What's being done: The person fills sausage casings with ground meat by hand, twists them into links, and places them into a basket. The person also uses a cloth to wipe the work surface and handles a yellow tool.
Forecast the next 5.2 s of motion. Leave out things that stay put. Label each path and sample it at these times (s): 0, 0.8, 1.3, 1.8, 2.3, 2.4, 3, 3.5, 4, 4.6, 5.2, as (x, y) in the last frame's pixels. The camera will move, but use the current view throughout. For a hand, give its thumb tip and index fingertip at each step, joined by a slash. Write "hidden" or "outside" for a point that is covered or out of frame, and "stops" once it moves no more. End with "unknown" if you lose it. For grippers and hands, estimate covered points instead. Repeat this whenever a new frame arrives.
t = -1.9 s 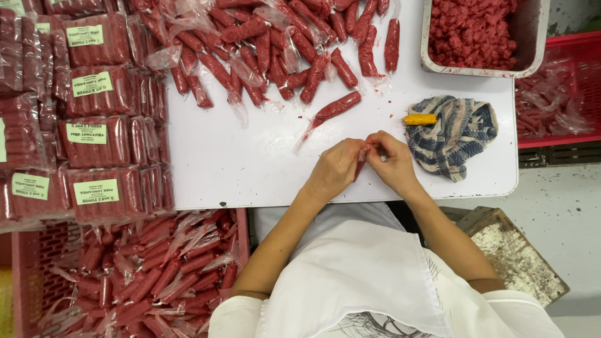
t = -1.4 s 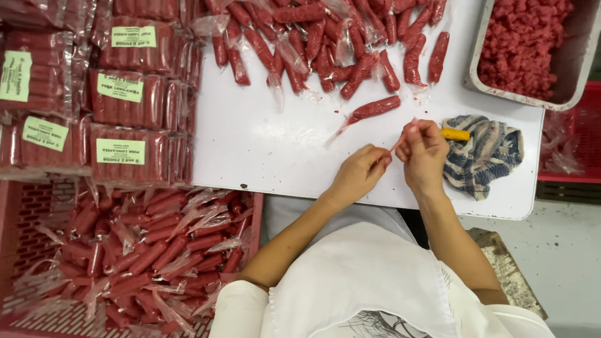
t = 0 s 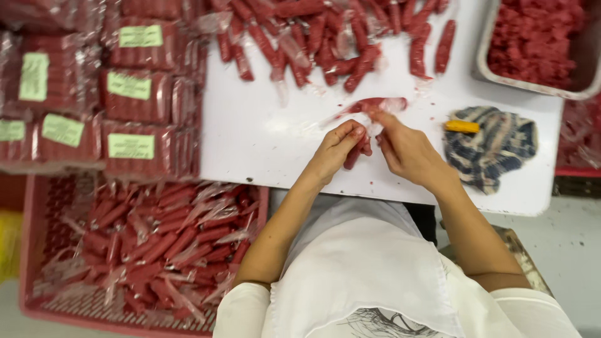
red sausage in clear casing: (356, 150) (438, 116) (450, 149) (374, 143) (387, 173) (372, 104) (378, 150) (366, 145) (397, 137) hidden hidden
red sausage in clear casing: (362, 69) (362, 69) (362, 69) (362, 69) (362, 69) (362, 69) (362, 69) (362, 69) (362, 69) (358, 69) (402, 125)
left hand: (361, 128)/(366, 140) (443, 111)/(445, 115) (490, 123)/(490, 138) (387, 124)/(395, 131) (374, 162)/(371, 154) (371, 133)/(367, 128) (375, 137)/(376, 137) (361, 137)/(362, 138) (397, 140)/(394, 136) (197, 214)/(201, 203) (410, 130)/(409, 125)
right hand: (380, 138)/(373, 116) (453, 114)/(459, 99) (509, 114)/(511, 109) (514, 44)/(521, 12) (379, 142)/(374, 141) (377, 139)/(379, 138) (387, 137)/(385, 120) (371, 139)/(365, 135) (404, 128)/(401, 129) (375, 58)/(382, 65) (427, 94)/(431, 97)

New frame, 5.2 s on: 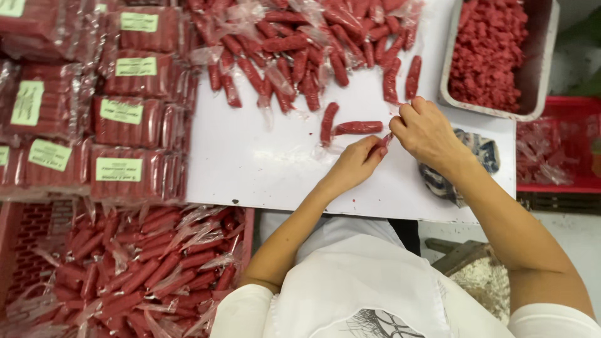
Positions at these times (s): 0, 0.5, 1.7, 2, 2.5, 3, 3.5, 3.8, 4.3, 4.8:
red sausage in clear casing: (377, 147) (325, 145) (400, 135) (367, 196) (370, 170) (370, 169) (363, 165) (385, 168) (337, 179) hidden
red sausage in clear casing: (329, 123) (329, 123) (329, 123) (329, 123) (329, 123) (329, 123) (329, 123) (329, 123) (329, 123) (327, 137)
left hand: (385, 152)/(385, 148) (325, 136)/(334, 139) (401, 137)/(401, 137) (360, 185)/(362, 178) (375, 159)/(373, 154) (369, 159)/(369, 157) (359, 160)/(364, 165) (390, 161)/(382, 163) (340, 177)/(345, 176) (297, 170)/(292, 148)
right hand: (398, 120)/(402, 123) (328, 146)/(323, 127) (414, 138)/(403, 101) (368, 166)/(361, 167) (383, 156)/(378, 158) (373, 163)/(371, 158) (368, 159)/(367, 158) (392, 152)/(389, 155) (361, 136)/(355, 144) (339, 160)/(341, 153)

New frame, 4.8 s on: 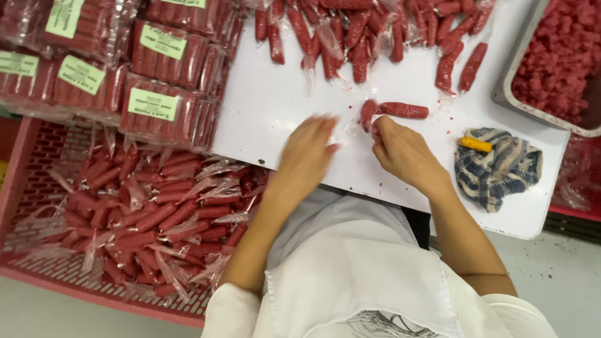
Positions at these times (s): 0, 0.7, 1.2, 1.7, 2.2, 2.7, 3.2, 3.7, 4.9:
red sausage in clear casing: (368, 115) (387, 172) (385, 127) (437, 138) (384, 153) (397, 162) (394, 159) (377, 157) hidden
red sausage in clear casing: (403, 111) (403, 111) (403, 111) (403, 111) (403, 111) (403, 111) (403, 111) (403, 111) (377, 142)
left hand: (336, 144)/(336, 119) (408, 147)/(416, 162) (383, 124)/(381, 125) (421, 140)/(419, 134) (394, 139)/(393, 133) (407, 149)/(407, 150) (393, 151)/(397, 151) (382, 154)/(384, 154) (385, 127)/(395, 127)
right hand: (376, 141)/(380, 134) (422, 109)/(419, 113) (403, 137)/(400, 132) (419, 151)/(422, 156) (406, 142)/(400, 142) (407, 153)/(408, 145) (396, 143)/(394, 144) (405, 115)/(406, 120) (406, 133)/(408, 105)

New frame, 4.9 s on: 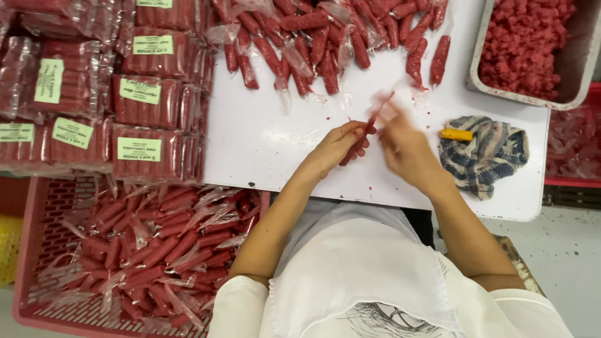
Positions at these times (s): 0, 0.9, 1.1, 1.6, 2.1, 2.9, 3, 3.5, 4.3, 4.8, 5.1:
red sausage in clear casing: (355, 146) (414, 152) (385, 122) (349, 96) (372, 122) (360, 140) (366, 139) (346, 137) hidden hidden hidden
red sausage in clear casing: hidden hidden hidden hidden hidden hidden hidden hidden (349, 144) (344, 149) (376, 135)
left hand: (360, 131)/(370, 129) (437, 136)/(439, 146) (398, 116)/(398, 124) (351, 126)/(347, 121) (369, 126)/(368, 121) (347, 135)/(348, 138) (360, 144)/(358, 141) (338, 137)/(340, 137) (357, 116)/(364, 119) (351, 128)/(361, 130) (369, 133)/(374, 131)
right hand: (376, 136)/(372, 110) (541, 67)/(529, 87) (492, 72)/(489, 40) (359, 136)/(362, 136) (375, 126)/(374, 118) (356, 129)/(353, 128) (362, 124)/(361, 128) (351, 93)/(350, 93) (359, 99)/(362, 97) (390, 120)/(366, 93) (376, 130)/(384, 125)

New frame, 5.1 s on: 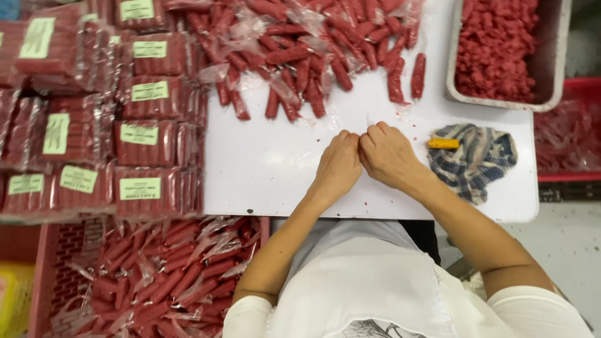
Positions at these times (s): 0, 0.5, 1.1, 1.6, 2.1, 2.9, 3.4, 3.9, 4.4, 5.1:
red sausage in clear casing: (360, 153) (415, 174) (343, 143) (331, 153) (337, 156) (362, 164) (349, 166) (320, 173) hidden hidden
red sausage in clear casing: hidden hidden hidden hidden hidden hidden hidden hidden (280, 103) (374, 185)
left hand: (353, 152)/(357, 149) (439, 142)/(435, 155) (347, 146)/(349, 147) (346, 149)/(346, 150) (345, 164)/(341, 155) (359, 159)/(358, 161) (349, 169)/(348, 167) (317, 161)/(325, 161) (167, 236)/(172, 235) (372, 152)/(379, 165)
right hand: (359, 148)/(367, 143) (461, 123)/(471, 121) (356, 139)/(340, 117) (363, 160)/(359, 154) (357, 165)/(357, 164) (367, 161)/(364, 156) (355, 149)/(353, 151) (323, 112)/(322, 114) (267, 94)/(270, 88) (349, 118)/(360, 126)

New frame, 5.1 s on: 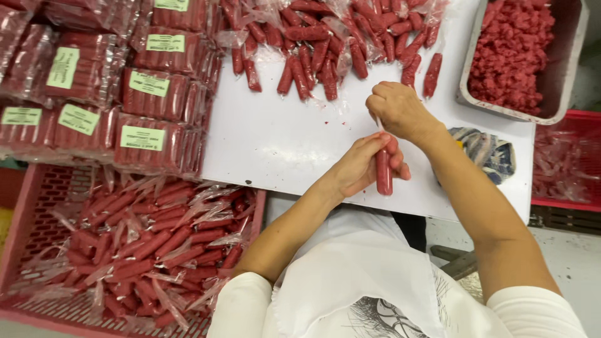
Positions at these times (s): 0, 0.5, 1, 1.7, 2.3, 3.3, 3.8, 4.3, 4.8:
red sausage in clear casing: (384, 171) (335, 132) (366, 166) (338, 169) (363, 151) hidden hidden hidden hidden
red sausage in clear casing: (252, 75) (252, 75) (252, 75) (252, 75) (252, 75) (272, 110) (346, 163) (330, 154) (390, 163)
left hand: (390, 136)/(395, 149) (328, 147)/(326, 140) (374, 153)/(373, 147) (337, 151)/(337, 150) (362, 147)/(359, 146) (257, 117)/(244, 99) (359, 137)/(365, 151) (330, 152)/(326, 164) (402, 171)/(404, 182)
right hand: (370, 102)/(379, 112) (339, 152)/(343, 155) (388, 150)/(382, 156) (347, 150)/(341, 143) (370, 136)/(369, 138) (276, 94)/(276, 93) (381, 104)/(370, 105) (337, 156)/(332, 155) (428, 159)/(418, 158)

